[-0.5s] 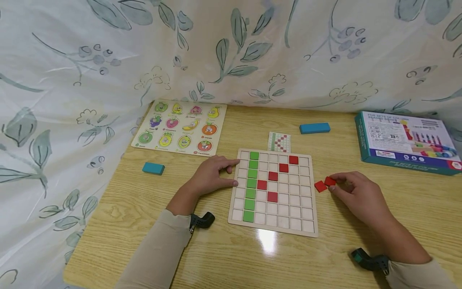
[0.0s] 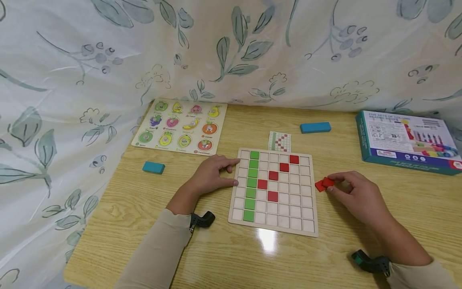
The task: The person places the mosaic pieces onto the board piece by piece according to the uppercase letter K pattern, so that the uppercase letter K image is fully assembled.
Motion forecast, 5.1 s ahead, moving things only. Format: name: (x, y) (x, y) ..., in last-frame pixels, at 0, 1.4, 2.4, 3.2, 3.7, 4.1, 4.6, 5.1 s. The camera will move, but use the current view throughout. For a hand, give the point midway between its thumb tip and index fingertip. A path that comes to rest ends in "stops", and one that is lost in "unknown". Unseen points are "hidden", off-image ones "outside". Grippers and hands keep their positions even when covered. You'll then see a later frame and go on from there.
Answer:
red square mosaic tile: (328, 182) (304, 195) (290, 206) (285, 209) stops
right hand: (332, 184) (307, 197) (292, 209) (287, 212) (286, 211) (290, 208) (302, 200) (317, 190)

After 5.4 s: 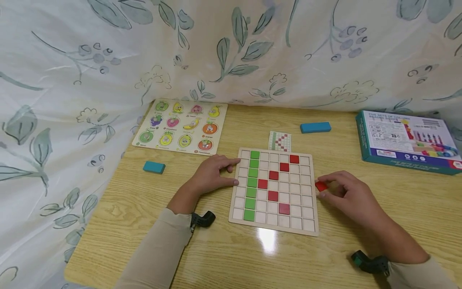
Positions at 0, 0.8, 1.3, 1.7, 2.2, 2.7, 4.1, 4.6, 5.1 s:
red square mosaic tile: (321, 186) (321, 187) (322, 189) (322, 190) (303, 210) (298, 212) (296, 211) (296, 211) hidden
right hand: (321, 188) (321, 189) (322, 191) (321, 192) (302, 212) (297, 215) (301, 205) (308, 203) unknown

